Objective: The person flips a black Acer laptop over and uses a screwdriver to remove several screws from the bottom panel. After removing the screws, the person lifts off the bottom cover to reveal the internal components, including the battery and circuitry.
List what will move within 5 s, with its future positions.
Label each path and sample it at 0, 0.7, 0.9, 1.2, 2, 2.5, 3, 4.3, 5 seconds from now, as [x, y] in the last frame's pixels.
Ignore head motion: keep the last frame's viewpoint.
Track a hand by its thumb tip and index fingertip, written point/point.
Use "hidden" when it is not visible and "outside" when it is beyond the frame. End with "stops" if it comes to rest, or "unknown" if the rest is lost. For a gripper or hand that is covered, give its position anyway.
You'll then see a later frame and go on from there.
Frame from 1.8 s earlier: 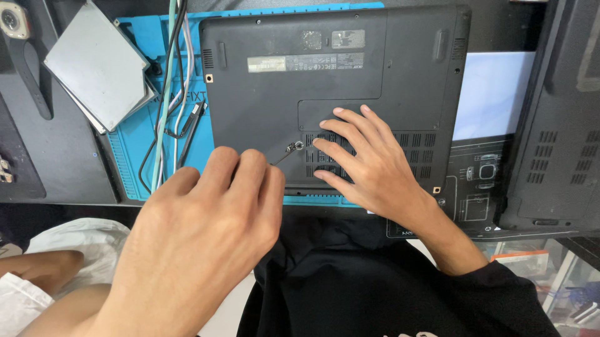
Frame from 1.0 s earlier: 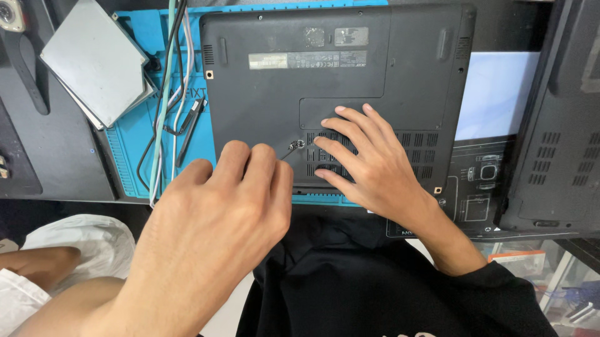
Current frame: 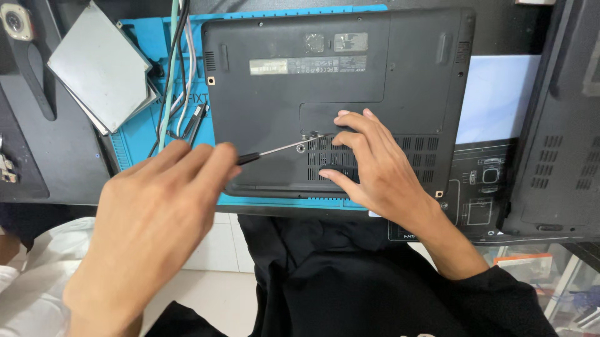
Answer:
black-handled precision screwdriver: [255, 156] [252, 160] [254, 164] [230, 160] [258, 163] [268, 162] [270, 161] [287, 154] [281, 156]
left hand: [230, 178]/[217, 170] [233, 173]/[227, 163] [235, 176]/[228, 168] [214, 171]/[206, 161] [217, 194]/[233, 158] [231, 189]/[244, 164] [232, 189]/[243, 165] [251, 184]/[249, 180] [245, 185]/[244, 180]

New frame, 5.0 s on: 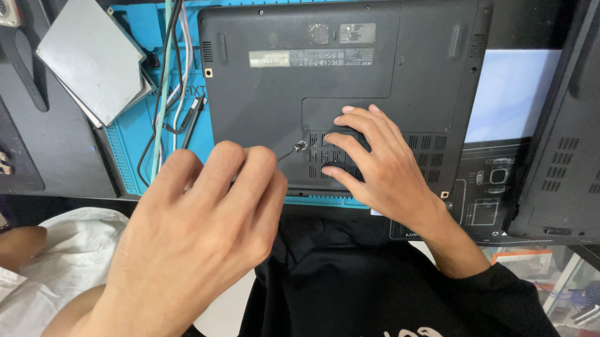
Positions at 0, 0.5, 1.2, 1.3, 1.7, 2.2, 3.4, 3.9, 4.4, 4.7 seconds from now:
left hand: [241, 189]/[241, 185] [247, 190]/[245, 185] [247, 170]/[233, 184] [246, 171]/[233, 182] [242, 171]/[231, 183] [241, 172]/[231, 183] [242, 188]/[235, 187] [240, 188]/[235, 182] [249, 186]/[242, 182] [255, 183]/[248, 177]
right hand: [326, 172]/[331, 140] [325, 172]/[330, 139] [325, 172]/[331, 139] [325, 172]/[331, 139] [325, 172]/[330, 139] [325, 172]/[330, 139] [319, 232]/[301, 195] [321, 221]/[301, 195] [326, 222]/[309, 195] [328, 226]/[316, 189]

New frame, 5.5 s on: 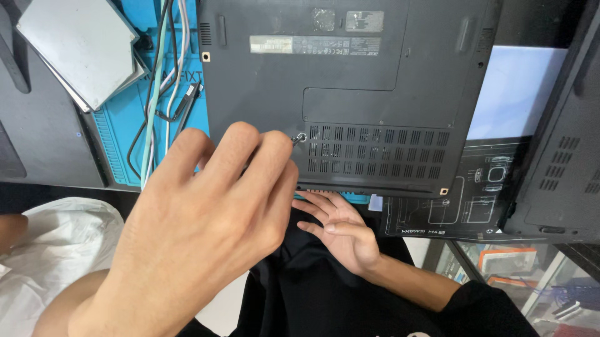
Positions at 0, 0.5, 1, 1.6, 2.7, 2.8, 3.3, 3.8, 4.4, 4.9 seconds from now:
black-handled precision screwdriver: [293, 142] [288, 147] [287, 148] [262, 151] [254, 151] [241, 155] [234, 144] [251, 157] [254, 169] [266, 176]
left hand: [253, 182]/[246, 175] [249, 180]/[244, 174] [246, 181]/[242, 176] [251, 159]/[216, 167] [232, 171]/[219, 162] [233, 165]/[209, 159] [219, 153]/[203, 147] [240, 165]/[228, 159] [239, 176]/[233, 168] [251, 179]/[247, 174]
right hand: [329, 226]/[310, 190] [329, 225]/[308, 189] [330, 226]/[308, 190] [330, 227]/[308, 192] [329, 226]/[308, 193] [329, 226]/[307, 193] [331, 225]/[310, 191] [331, 227]/[310, 190] [323, 235]/[327, 222] [321, 170]/[322, 151]

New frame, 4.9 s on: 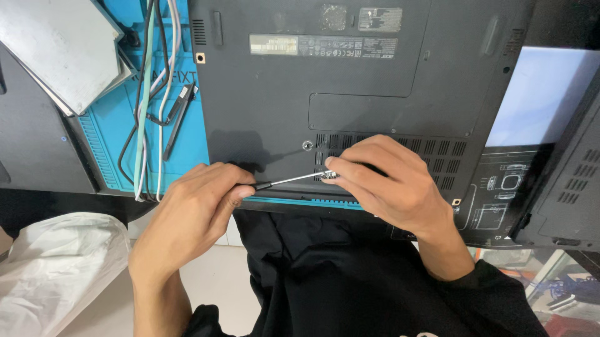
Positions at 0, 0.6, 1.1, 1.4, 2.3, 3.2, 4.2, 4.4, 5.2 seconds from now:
black-handled precision screwdriver: [268, 184] [272, 175] [274, 173] [274, 172] [271, 169] [271, 169] [258, 161] [252, 161] [252, 161]
left hand: [252, 189]/[248, 182] [256, 181]/[249, 171] [257, 179]/[251, 170] [257, 177]/[250, 169] [256, 174]/[248, 167] [257, 174]/[249, 167] [241, 170]/[233, 158] [234, 170]/[226, 157] [239, 170]/[236, 156]
right hand: [328, 179]/[329, 161] [338, 170]/[326, 154] [341, 164]/[330, 153] [342, 158]/[338, 154] [339, 160]/[334, 147] [337, 165]/[337, 151] [344, 155]/[340, 121] [347, 149]/[344, 121] [346, 150]/[342, 127]

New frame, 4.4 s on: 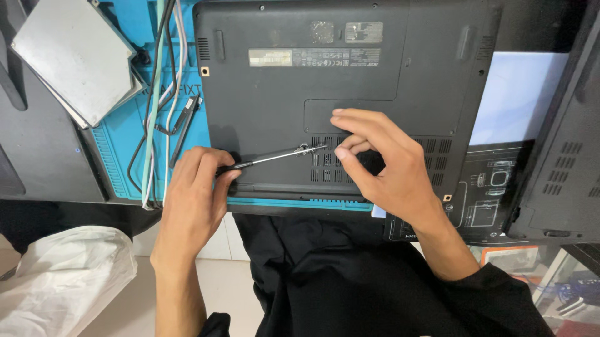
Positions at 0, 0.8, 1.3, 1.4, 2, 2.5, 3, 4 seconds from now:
black-handled precision screwdriver: [251, 164] [251, 164] [250, 164] [245, 163] [231, 170] [291, 165] [281, 167] [293, 168]
left hand: [234, 172]/[227, 160] [239, 172]/[236, 159] [236, 172]/[234, 159] [231, 172]/[230, 159] [194, 193]/[218, 158] [268, 221]/[253, 203] [254, 195]/[236, 198] [278, 212]/[256, 218]

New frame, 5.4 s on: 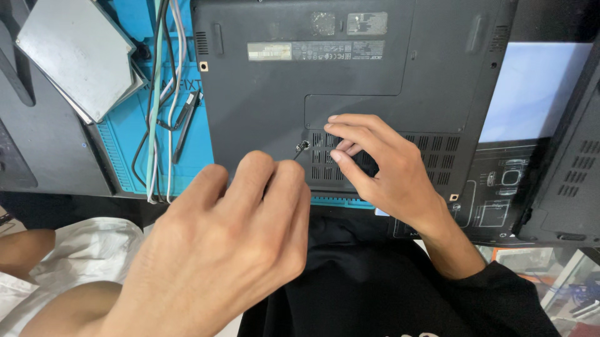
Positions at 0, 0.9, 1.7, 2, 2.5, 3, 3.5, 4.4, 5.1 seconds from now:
black-handled precision screwdriver: [293, 160] [293, 158] [286, 156] [285, 156] [283, 159] [284, 158] [288, 154] [284, 157] [268, 153]
left hand: [265, 191]/[245, 211] [259, 189]/[240, 208] [246, 193]/[234, 203] [245, 193]/[235, 201] [244, 190]/[235, 201] [242, 191]/[235, 201] [247, 187]/[236, 200] [256, 188]/[239, 197] [232, 184]/[218, 186]
right hand: [333, 154]/[329, 128] [330, 173]/[325, 151] [323, 228]/[316, 192] [329, 232]/[315, 191] [333, 229]/[317, 194] [333, 229]/[314, 193] [335, 228]/[315, 193] [332, 227]/[311, 190] [333, 227]/[314, 197]

